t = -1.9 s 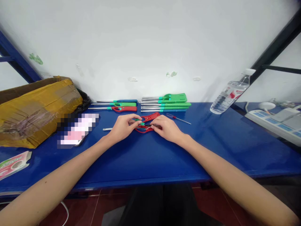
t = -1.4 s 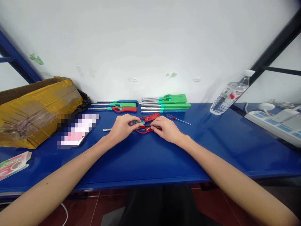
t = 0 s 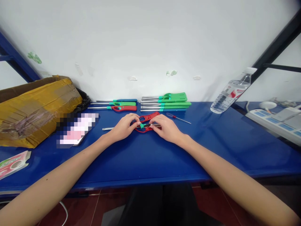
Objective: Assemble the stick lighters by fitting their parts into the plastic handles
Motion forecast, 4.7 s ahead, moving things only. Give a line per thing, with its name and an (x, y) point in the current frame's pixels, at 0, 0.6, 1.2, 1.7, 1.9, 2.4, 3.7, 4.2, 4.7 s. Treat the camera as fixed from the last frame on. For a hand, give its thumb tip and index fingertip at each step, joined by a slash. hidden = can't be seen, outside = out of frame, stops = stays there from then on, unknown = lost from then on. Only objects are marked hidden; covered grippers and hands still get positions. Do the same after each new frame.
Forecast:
left hand: (141, 122)/(139, 125) (141, 122)/(140, 125) (141, 124)/(140, 127) (141, 124)/(140, 127) (141, 124)/(140, 128) (145, 126)/(143, 127) (143, 127)/(146, 127) (143, 127)/(145, 126) (142, 127)/(144, 124)

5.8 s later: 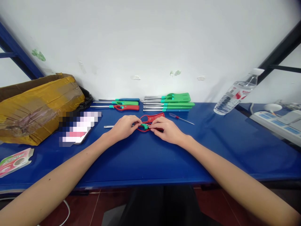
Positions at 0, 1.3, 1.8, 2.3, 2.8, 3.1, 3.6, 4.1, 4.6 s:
left hand: (139, 124)/(141, 125) (144, 132)/(149, 128) (145, 132)/(149, 131) (147, 135)/(149, 128) (148, 135)/(151, 127) (147, 135)/(151, 128) (148, 136)/(151, 127) (149, 135)/(145, 130) (148, 135)/(145, 129)
right hand: (152, 130)/(148, 130) (155, 131)/(150, 127) (157, 131)/(154, 127) (159, 134)/(154, 128) (157, 133)/(153, 128) (158, 128)/(153, 128) (158, 127)/(154, 127) (157, 127)/(153, 128) (153, 130)/(147, 128)

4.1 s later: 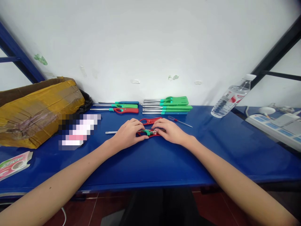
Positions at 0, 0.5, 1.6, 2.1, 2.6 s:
right hand: (157, 130)/(152, 130) (152, 133)/(147, 131) (152, 133)/(148, 132) (152, 134)/(148, 132) (157, 124)/(153, 119)

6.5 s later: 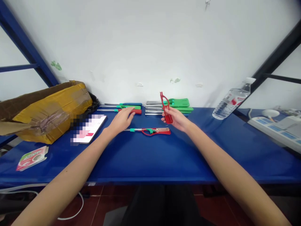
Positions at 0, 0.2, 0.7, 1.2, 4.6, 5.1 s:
red plastic handle cover half: (166, 109) (171, 108) (166, 119) (159, 115) (152, 130) (152, 131)
left hand: (135, 113)/(135, 108) (141, 122)/(141, 114) (140, 119)/(139, 112) (138, 116)/(139, 110) unknown
right hand: (165, 109)/(164, 110) (165, 112)/(164, 109) (166, 109)/(155, 119) (160, 120)/(156, 113) (154, 133)/(149, 129) (154, 133)/(148, 129)

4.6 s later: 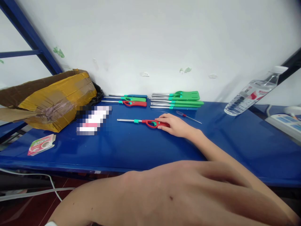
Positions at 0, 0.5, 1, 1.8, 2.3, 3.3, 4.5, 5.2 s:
red stick lighter body with metal nozzle: (147, 122) (146, 123) (148, 121) (151, 120) (153, 121) (152, 120) stops
red plastic handle cover half: (157, 124) (157, 124) (158, 123) (160, 122) (163, 120) (164, 120) (161, 120) (160, 120)

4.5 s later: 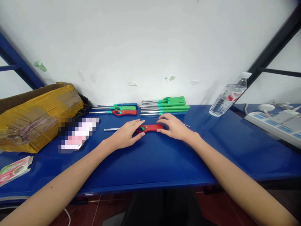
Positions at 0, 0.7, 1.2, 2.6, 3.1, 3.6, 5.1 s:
left hand: (144, 135)/(145, 122) (142, 132)/(144, 122) (142, 131)/(144, 121) (143, 131)/(149, 124) (145, 134)/(151, 125) (143, 133)/(147, 124) (143, 132)/(148, 125)
right hand: (158, 130)/(157, 125) (157, 131)/(156, 128) (158, 130)/(155, 127) (153, 131)/(150, 132) (154, 129)/(151, 128) (153, 131)/(151, 128) (165, 122)/(165, 123)

